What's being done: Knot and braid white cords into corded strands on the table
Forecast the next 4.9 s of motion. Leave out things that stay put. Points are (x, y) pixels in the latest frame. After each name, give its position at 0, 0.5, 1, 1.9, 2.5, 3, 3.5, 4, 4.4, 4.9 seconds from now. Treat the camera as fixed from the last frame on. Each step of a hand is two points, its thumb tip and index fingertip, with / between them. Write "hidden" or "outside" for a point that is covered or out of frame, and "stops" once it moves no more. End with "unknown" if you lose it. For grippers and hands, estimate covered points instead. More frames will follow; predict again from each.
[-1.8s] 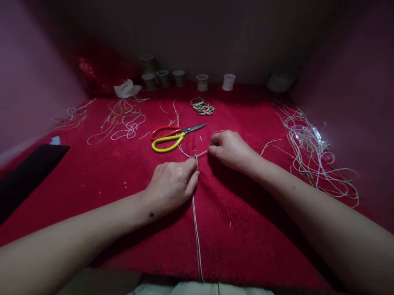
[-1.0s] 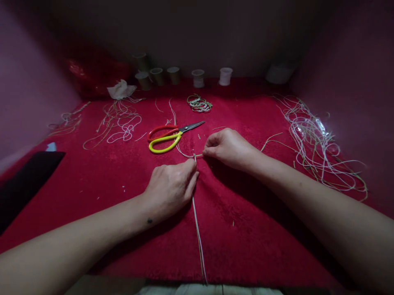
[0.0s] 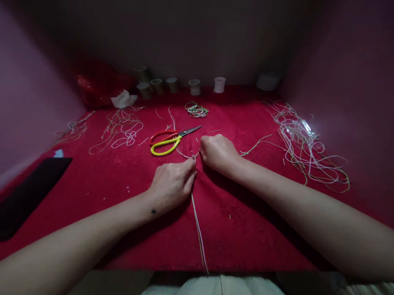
knotted white cord strands: (195, 160) (194, 160) (195, 173) (197, 155) (194, 159) (194, 160) (191, 162) (193, 160) stops
left hand: (195, 172)/(190, 178) (196, 170)/(193, 176) (203, 154)/(204, 154) (210, 138)/(207, 143) (183, 120)/(180, 120) (197, 164)/(191, 172) (195, 170)/(193, 174) (192, 169)/(196, 171) (196, 175)/(201, 174) (205, 178)/(210, 172)
right hand: (205, 149)/(204, 149) (211, 149)/(209, 154) (211, 152)/(212, 159) (229, 162)/(226, 168) (231, 157)/(227, 160) (206, 159)/(206, 159) (207, 169)/(213, 176) (207, 169)/(212, 175) (204, 166)/(207, 169) (199, 166)/(198, 169)

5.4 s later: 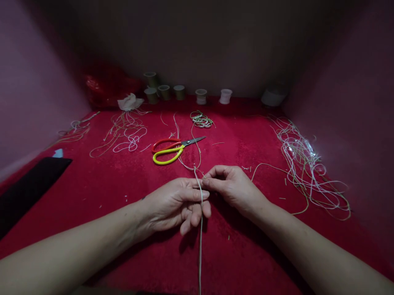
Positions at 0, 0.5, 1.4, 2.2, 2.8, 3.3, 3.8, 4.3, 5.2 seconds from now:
knotted white cord strands: (195, 172) (194, 171) (194, 172) (194, 174) (194, 174) (196, 177) (197, 182) (195, 174) (195, 173)
left hand: (207, 197)/(212, 192) (194, 180)/(200, 182) (191, 181)/(199, 182) (190, 193)/(184, 204) (167, 159)/(166, 166) (192, 181)/(197, 184) (198, 173)/(196, 180) (193, 177)/(183, 183) (192, 193)/(188, 198)
right hand: (203, 182)/(204, 185) (205, 179)/(208, 184) (207, 177)/(208, 181) (207, 172)/(208, 175) (207, 169)/(205, 171) (202, 175)/(197, 168) (198, 181)/(197, 175) (208, 174)/(209, 180) (267, 139)/(267, 138)

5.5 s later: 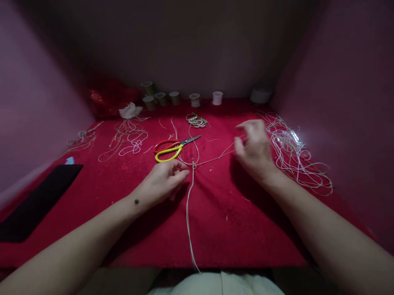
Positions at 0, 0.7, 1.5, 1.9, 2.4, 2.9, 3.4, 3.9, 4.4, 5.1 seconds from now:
knotted white cord strands: (193, 167) (195, 166) (194, 166) (194, 166) (201, 173) (195, 170) (193, 166) (195, 168) (194, 167) (196, 170)
left hand: (192, 175)/(190, 180) (196, 173)/(200, 178) (197, 176)/(198, 180) (199, 178)/(196, 186) (207, 182)/(213, 170) (159, 170)/(158, 173) (186, 169)/(182, 174) (193, 170)/(195, 170) (189, 166)/(190, 163) (198, 186)/(201, 194)
right hand: (239, 140)/(235, 131) (202, 161)/(200, 163) (206, 158)/(204, 158) (209, 164)/(210, 167) (203, 164)/(208, 166) (207, 163)/(212, 165) (209, 166)/(199, 166) (200, 168)/(193, 167) (202, 165)/(198, 167) (225, 136)/(227, 137)

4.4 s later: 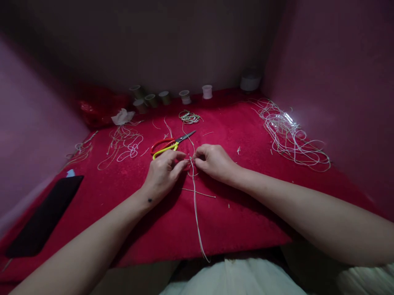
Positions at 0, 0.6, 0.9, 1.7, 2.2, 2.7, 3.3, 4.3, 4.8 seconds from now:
left hand: (186, 162)/(186, 159) (196, 179)/(200, 186) (194, 181)/(198, 190) (194, 190)/(183, 198) (182, 164)/(182, 166) (196, 166)/(192, 174) (195, 167)/(193, 173) (197, 169)/(193, 173) (192, 171)/(198, 164)
right hand: (198, 159)/(195, 161) (217, 127)/(219, 127) (235, 115)/(240, 115) (253, 107)/(254, 100) (218, 137)/(214, 135) (199, 156)/(196, 158) (198, 157)/(195, 157) (202, 159)/(201, 163) (197, 161)/(199, 163)

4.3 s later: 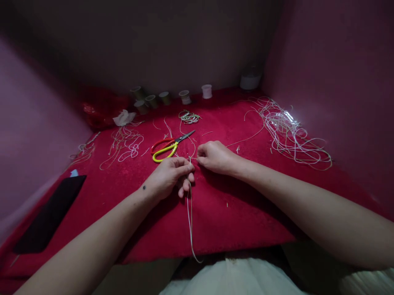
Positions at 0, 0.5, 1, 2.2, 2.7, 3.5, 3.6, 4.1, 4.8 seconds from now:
left hand: (196, 168)/(192, 172) (191, 170)/(197, 163) (188, 178)/(186, 185) (195, 172)/(201, 170) (200, 173)/(202, 167) (137, 174)/(138, 176) (131, 159)/(133, 161) (187, 161)/(187, 163) (195, 171)/(192, 183)
right hand: (201, 159)/(200, 162) (196, 161)/(198, 163) (198, 159)/(198, 162) (194, 158)/(196, 160) (191, 159)/(193, 163) (197, 159)/(197, 162) (196, 158)/(195, 160) (201, 158)/(193, 154) (199, 155)/(200, 159)

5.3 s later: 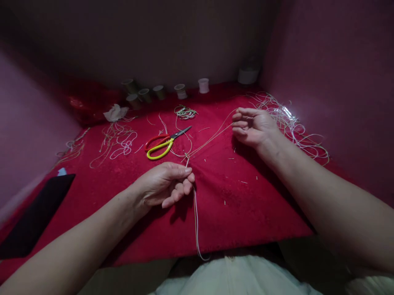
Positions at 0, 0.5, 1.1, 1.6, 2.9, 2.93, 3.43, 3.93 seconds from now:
left hand: (191, 173)/(193, 181) (184, 165)/(184, 172) (190, 168)/(193, 169) (192, 168)/(192, 170) (195, 167)/(192, 173) (195, 168)/(192, 174) (196, 170)/(199, 164) (189, 167)/(189, 167)
right hand: (238, 112)/(242, 114) (252, 111)/(249, 110) (194, 156)/(192, 158) (198, 148)/(194, 150) (195, 151)/(194, 152) (195, 151)/(194, 153) (194, 152)/(200, 156) (202, 166)/(202, 170)

